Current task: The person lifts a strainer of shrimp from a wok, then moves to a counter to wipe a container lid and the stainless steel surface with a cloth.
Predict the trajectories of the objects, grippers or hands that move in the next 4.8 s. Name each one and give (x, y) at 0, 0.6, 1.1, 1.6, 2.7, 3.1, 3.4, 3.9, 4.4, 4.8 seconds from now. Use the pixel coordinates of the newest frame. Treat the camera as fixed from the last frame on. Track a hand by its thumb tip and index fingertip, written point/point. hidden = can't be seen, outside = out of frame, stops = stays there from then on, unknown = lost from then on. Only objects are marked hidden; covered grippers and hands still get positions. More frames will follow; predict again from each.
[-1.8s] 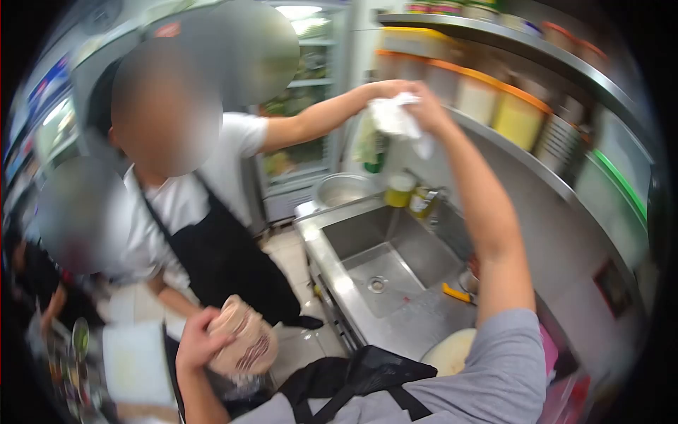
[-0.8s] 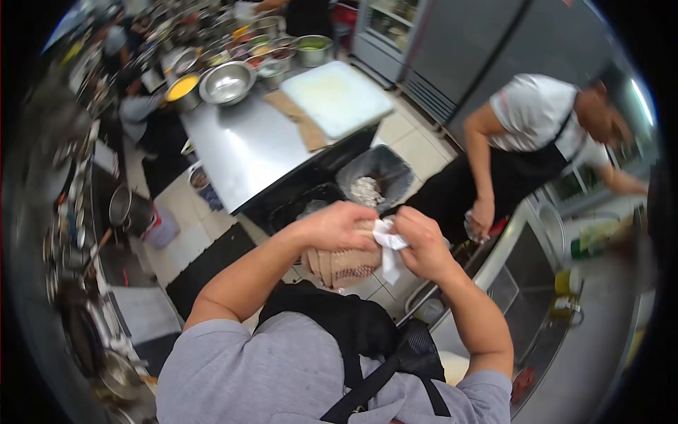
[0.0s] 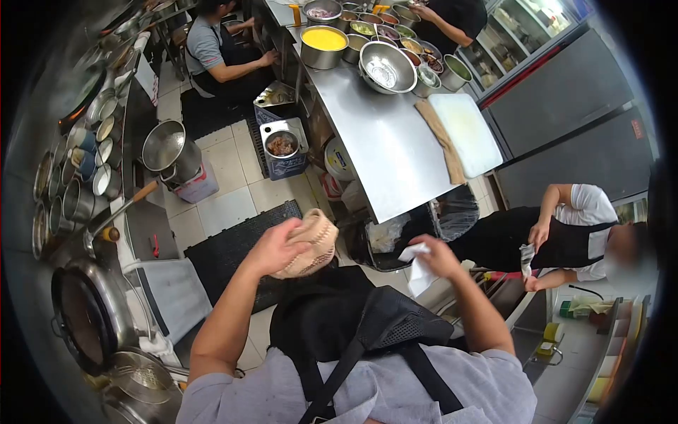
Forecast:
white paper tissue: (417, 268) (289, 211) (319, 234) (322, 220) (277, 141) (290, 158) (320, 168) (368, 116) (340, 146) (341, 163)
peach towel: (309, 244) (375, 283) (302, 348) stops
white lidded tub with yellow label: (339, 161) (339, 161) (334, 158) (325, 167) (270, 182) (277, 192) (286, 191) (299, 185) (303, 185) (301, 195)
left hand: (309, 243)/(304, 227) (369, 214)/(381, 210) (343, 164)/(332, 161) (313, 169)/(310, 167) (270, 146)/(276, 151) (278, 153)/(288, 159) (283, 156)/(289, 162) (296, 149)/(298, 156) (299, 148)/(299, 156) (302, 158)/(304, 165)
right hand: (417, 253)/(413, 241) (295, 201)/(283, 188) (324, 227)/(330, 219) (326, 213)/(334, 207) (281, 137)/(284, 128) (295, 148)/(302, 145) (328, 159)/(336, 157) (369, 141)/(368, 127) (345, 145)/(356, 143) (341, 178)/(349, 169)

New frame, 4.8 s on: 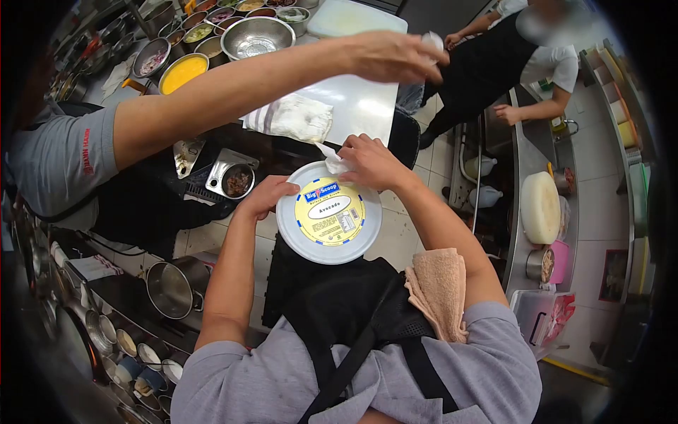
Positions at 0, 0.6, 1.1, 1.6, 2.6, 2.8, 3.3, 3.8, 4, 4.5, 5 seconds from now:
white paper tissue: (333, 159) (346, 167) (412, 140) (415, 143) (421, 141) (428, 149) (416, 168) (415, 190) (412, 199) (412, 147) hidden
white lidded tub with yellow label: (328, 212) (344, 215) (349, 200) (341, 200) (344, 189) (353, 183) (325, 172) (288, 189) (275, 201) (336, 146) (372, 93)
left hand: (297, 187)/(301, 189) (317, 187)/(324, 185) (319, 175)/(323, 175) (318, 162)/(323, 161) (358, 123)/(350, 117) (367, 124)/(362, 124) (315, 132)/(314, 126) (259, 156)/(264, 152) (246, 170)/(250, 165) (305, 126)/(304, 126) (330, 116)/(317, 112)
right hand: (346, 171)/(342, 157) (359, 174)/(350, 171) (416, 144)/(413, 139) (416, 143)/(417, 135) (429, 149)/(423, 146) (435, 156)/(431, 154) (425, 168)/(424, 166) (421, 192)/(424, 187) (418, 197)/(419, 195) (418, 154)/(416, 141) (410, 100)/(407, 94)

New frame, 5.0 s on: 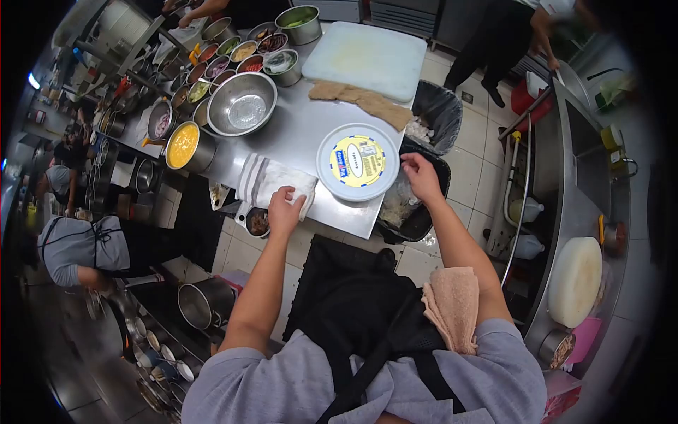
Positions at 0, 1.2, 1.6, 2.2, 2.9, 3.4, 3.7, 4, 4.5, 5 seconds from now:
white lidded tub with yellow label: (357, 161) (354, 159) (292, 169) stops
white cloth with grey stripes: (275, 184) (306, 221) (342, 181) (334, 187) (335, 195) (336, 196) (340, 199) (336, 211) (327, 185) (339, 196)
left hand: (305, 195)/(294, 189) (320, 158)/(321, 144) (286, 135)/(303, 129) (290, 137)/(301, 132) (289, 133)/(299, 130) (297, 133)/(300, 130) (296, 132)/(299, 131) (293, 130)/(297, 130) (297, 156)/(302, 133) (326, 207)/(335, 186)
right hand: (405, 165)/(403, 157) (316, 215)/(316, 212) (353, 158)/(353, 142) (318, 158)/(308, 152) (335, 167)/(330, 155) (318, 156)/(317, 141) (322, 185)/(326, 171) (331, 203)/(331, 189) (336, 154)/(330, 144) (360, 176)/(350, 174)

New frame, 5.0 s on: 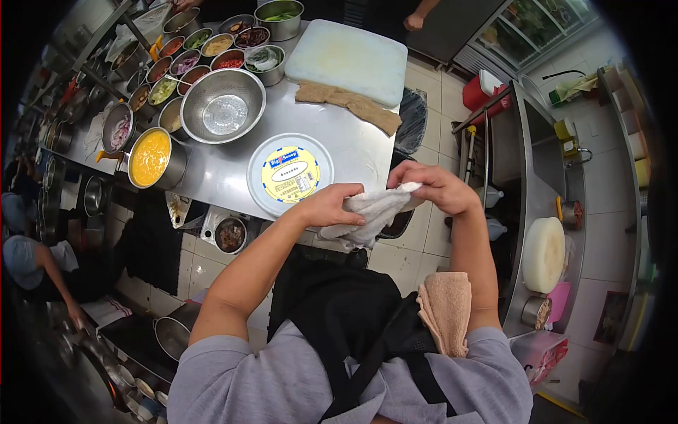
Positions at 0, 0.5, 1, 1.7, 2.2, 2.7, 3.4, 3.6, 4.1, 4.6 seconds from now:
white lidded tub with yellow label: (290, 175) (290, 175) (290, 175) (290, 175) (290, 175) (290, 175) (290, 175) (290, 175) (290, 175) (291, 195)
white cloth with grey stripes: (371, 210) (364, 189) (377, 197) (378, 183) (332, 144) (340, 169) (359, 210) (368, 206) (346, 218) (362, 197)
left hand: (360, 222)/(362, 199) (336, 180)/(333, 176) (359, 192)/(367, 189) (354, 157)/(360, 146) (283, 160)/(283, 143) (280, 160)/(282, 142) (285, 170)/(278, 146) (307, 174)/(292, 143) (296, 181)/(267, 147) (271, 220)/(256, 215)
right hand: (411, 192)/(400, 190) (416, 168)/(408, 169) (416, 181)/(408, 179) (401, 178)/(395, 166) (317, 138)/(317, 123) (324, 161)/(318, 147) (358, 182)/(360, 169) (356, 183)/(366, 167) (338, 191)/(332, 176) (354, 168)/(350, 156)

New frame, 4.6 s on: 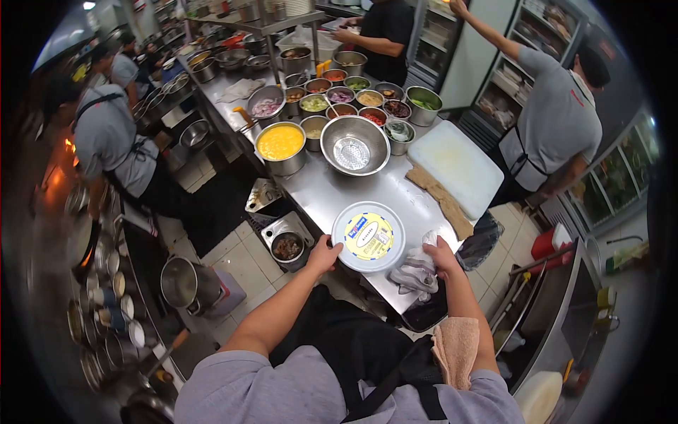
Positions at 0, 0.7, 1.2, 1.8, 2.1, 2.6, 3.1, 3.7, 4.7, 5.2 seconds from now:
white lidded tub with yellow label: (369, 236) (310, 291) (313, 289) (331, 251) (331, 251) (331, 251) (346, 250) (343, 253) (328, 276) (339, 252)
white cloth with grey stripes: (417, 269) (414, 284) (402, 291) (394, 284) (366, 273) (339, 271) (353, 336) (360, 343) (347, 333) (354, 325)
left hand: (343, 244)/(333, 236) (294, 310)/(281, 300) (310, 302)/(298, 297) (338, 273)/(330, 273) (338, 295)/(340, 287) (326, 268)/(337, 257) (336, 253)/(329, 253) (330, 262)/(322, 256) (316, 288)/(310, 282) (332, 275)/(329, 275)
right hand: (424, 243)/(425, 235) (418, 261)/(419, 250) (405, 276)/(410, 265) (400, 268)/(410, 253) (369, 260)/(377, 242) (348, 265)/(350, 245) (360, 326)/(358, 318) (361, 338)/(358, 331) (347, 326)/(346, 319) (354, 319)/(353, 310)

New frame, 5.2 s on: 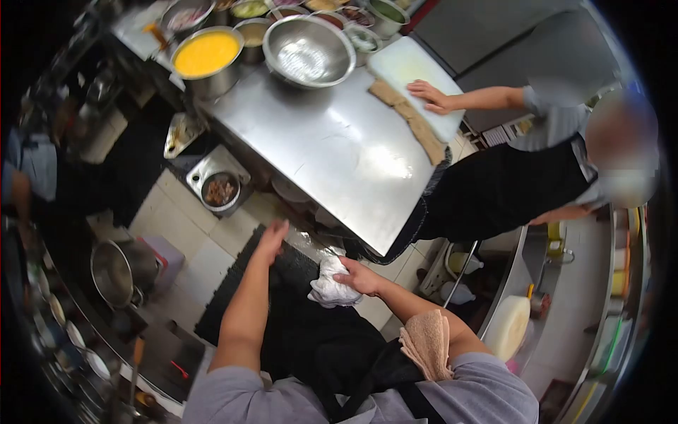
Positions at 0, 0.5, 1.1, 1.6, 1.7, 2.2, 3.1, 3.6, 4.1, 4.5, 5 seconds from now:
white cloth with grey stripes: (334, 282) (372, 258) (447, 261) (440, 231) (431, 212) (325, 145) (428, 204) (301, 117) (295, 119) (405, 171) (352, 187)
left hand: (288, 220)/(280, 219) (365, 252)/(358, 237) (455, 248)/(462, 226) (446, 216)/(459, 188) (430, 187)/(441, 156) (344, 135)/(330, 106) (436, 215)/(447, 205) (299, 118)/(309, 92) (319, 127)/(317, 100) (421, 182)/(431, 172) (356, 175)/(363, 158)
right hand: (333, 275)/(327, 263) (372, 253)/(367, 229) (454, 263)/(447, 236) (451, 232)/(440, 215) (451, 217)/(441, 203) (413, 212)/(408, 207) (463, 239)/(457, 242) (439, 218)/(420, 215) (405, 210)/(388, 204) (448, 246)/(433, 236) (450, 254)/(439, 248)

